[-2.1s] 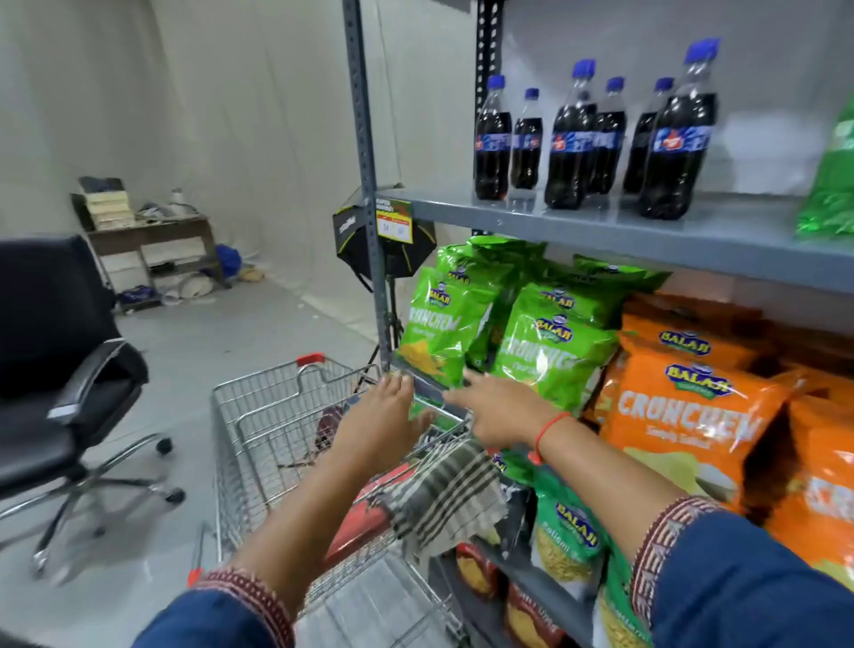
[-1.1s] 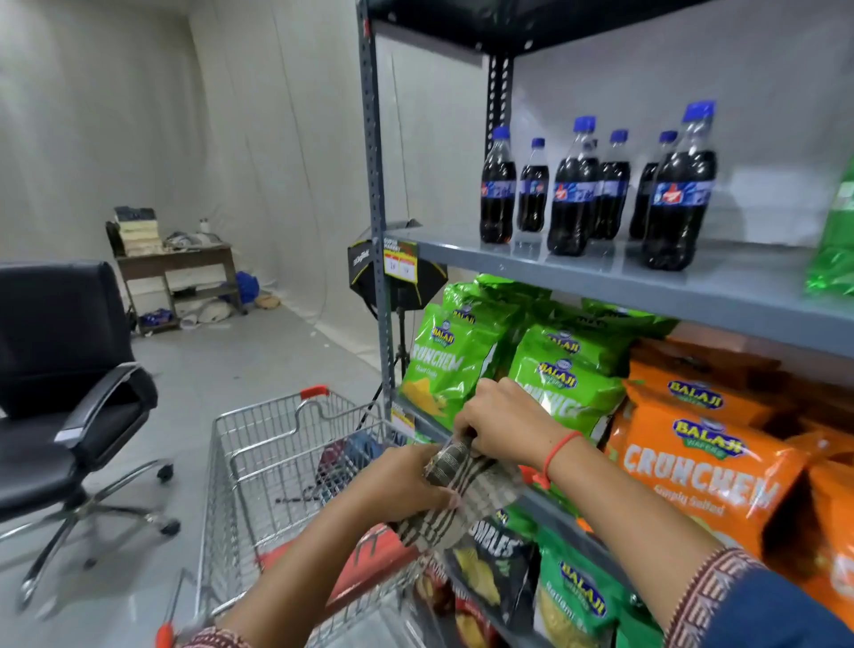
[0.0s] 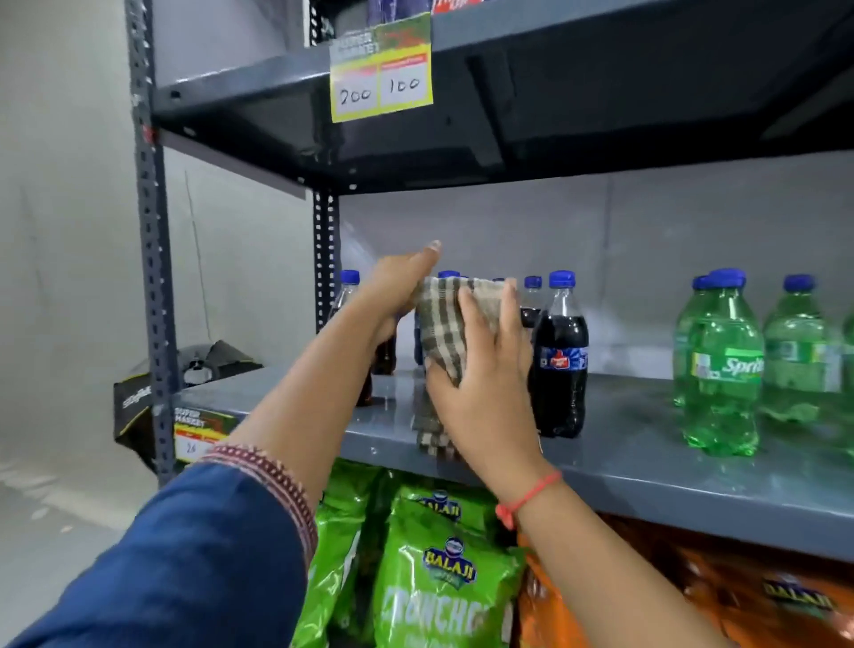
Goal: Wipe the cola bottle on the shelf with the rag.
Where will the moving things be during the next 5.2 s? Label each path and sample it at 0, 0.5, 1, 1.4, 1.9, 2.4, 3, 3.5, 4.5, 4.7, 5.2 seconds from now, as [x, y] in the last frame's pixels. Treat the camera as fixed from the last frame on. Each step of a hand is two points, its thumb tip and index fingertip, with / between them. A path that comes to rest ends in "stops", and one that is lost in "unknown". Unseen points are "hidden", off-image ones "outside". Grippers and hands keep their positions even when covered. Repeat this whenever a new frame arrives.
checkered cloth rag: [456, 354] [438, 347] [436, 353] [438, 359] [441, 367] [439, 371] [453, 387] [559, 382] [560, 393] [556, 397] [553, 381]
left hand: [446, 246]/[448, 275] [460, 269]/[456, 284] [461, 273]/[456, 283] [461, 273]/[457, 284] [460, 271]/[458, 284] [460, 270]/[463, 284] [460, 273]/[462, 281] [584, 237]/[569, 266] [572, 265]/[586, 281] stops
right hand: [428, 357]/[463, 280] [408, 357]/[440, 293] [410, 370]/[427, 307] [399, 388]/[416, 334] [434, 378]/[410, 355] [434, 407]/[409, 378] [465, 420]/[433, 416] [575, 395]/[544, 390] [533, 409]/[506, 384] [541, 423]/[514, 383] [539, 408]/[518, 366]

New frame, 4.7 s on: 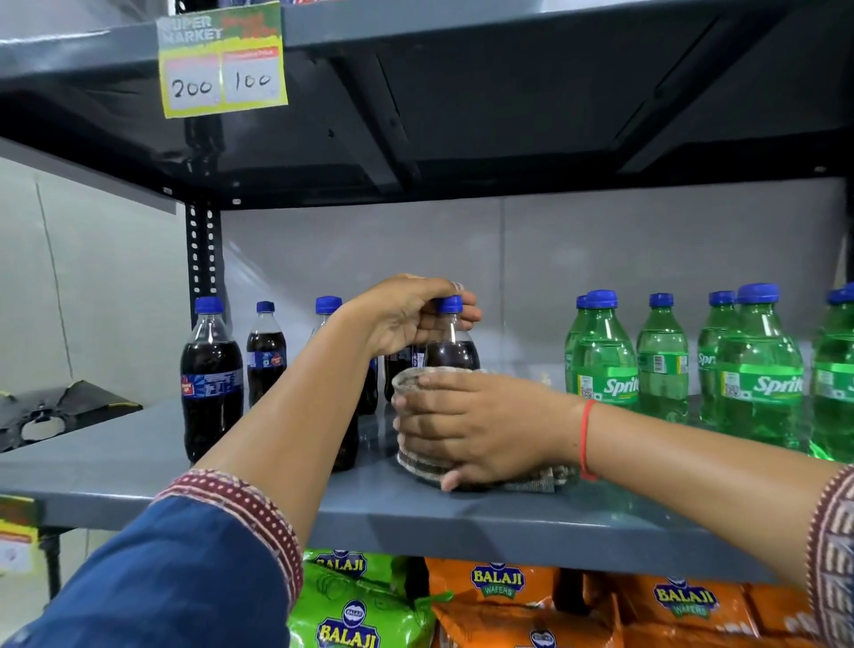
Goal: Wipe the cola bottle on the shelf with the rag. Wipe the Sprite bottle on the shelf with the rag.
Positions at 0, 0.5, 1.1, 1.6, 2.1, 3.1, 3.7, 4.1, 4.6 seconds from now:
checkered cloth rag: [447, 434] [443, 416] [450, 433] [502, 413] [614, 397] [594, 420] [598, 418] [667, 467] outside
left hand: [459, 289]/[475, 306] [461, 290]/[475, 308] [461, 291]/[477, 308] [461, 293]/[476, 305] [650, 237]/[635, 258] [628, 281]/[636, 304] [627, 283]/[635, 304] [669, 241]/[627, 277] [647, 600]/[677, 511]
right hand: [433, 465]/[405, 419] [430, 448]/[409, 400] [435, 463]/[410, 412] [497, 437]/[463, 434] [640, 444]/[577, 407] [603, 447]/[561, 398] [612, 466]/[574, 441] [703, 464]/[624, 424] [650, 593]/[631, 497]

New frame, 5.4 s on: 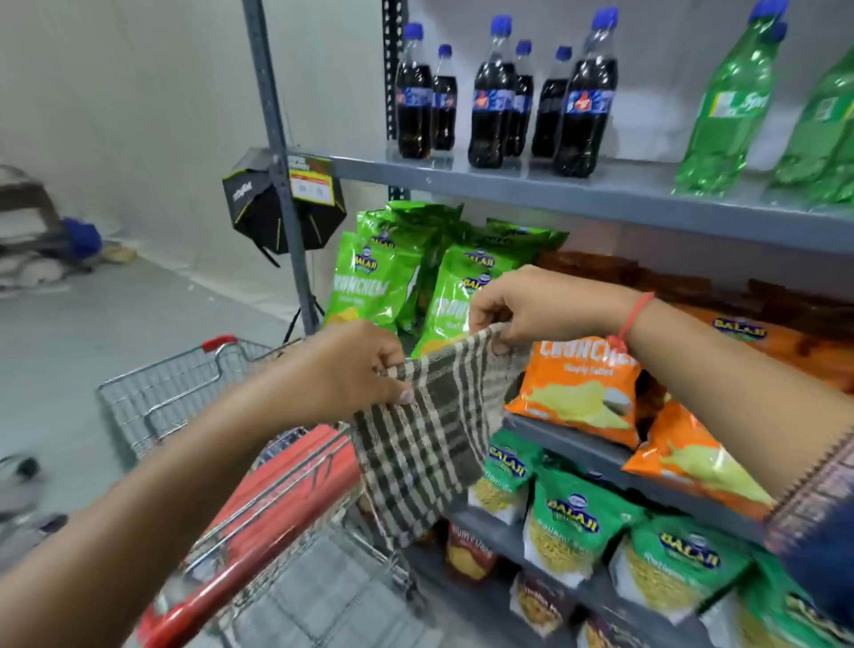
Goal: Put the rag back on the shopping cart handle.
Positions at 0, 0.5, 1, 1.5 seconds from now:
checkered cloth rag: [427, 434] [355, 468] [359, 484] [368, 470]
left hand: [416, 392]/[374, 384] [307, 452]/[301, 458] [334, 464]/[322, 450] [339, 510]/[330, 503]
right hand: [499, 352]/[474, 344] [398, 389]/[382, 408] [371, 406]/[363, 403] [395, 430]/[389, 433]

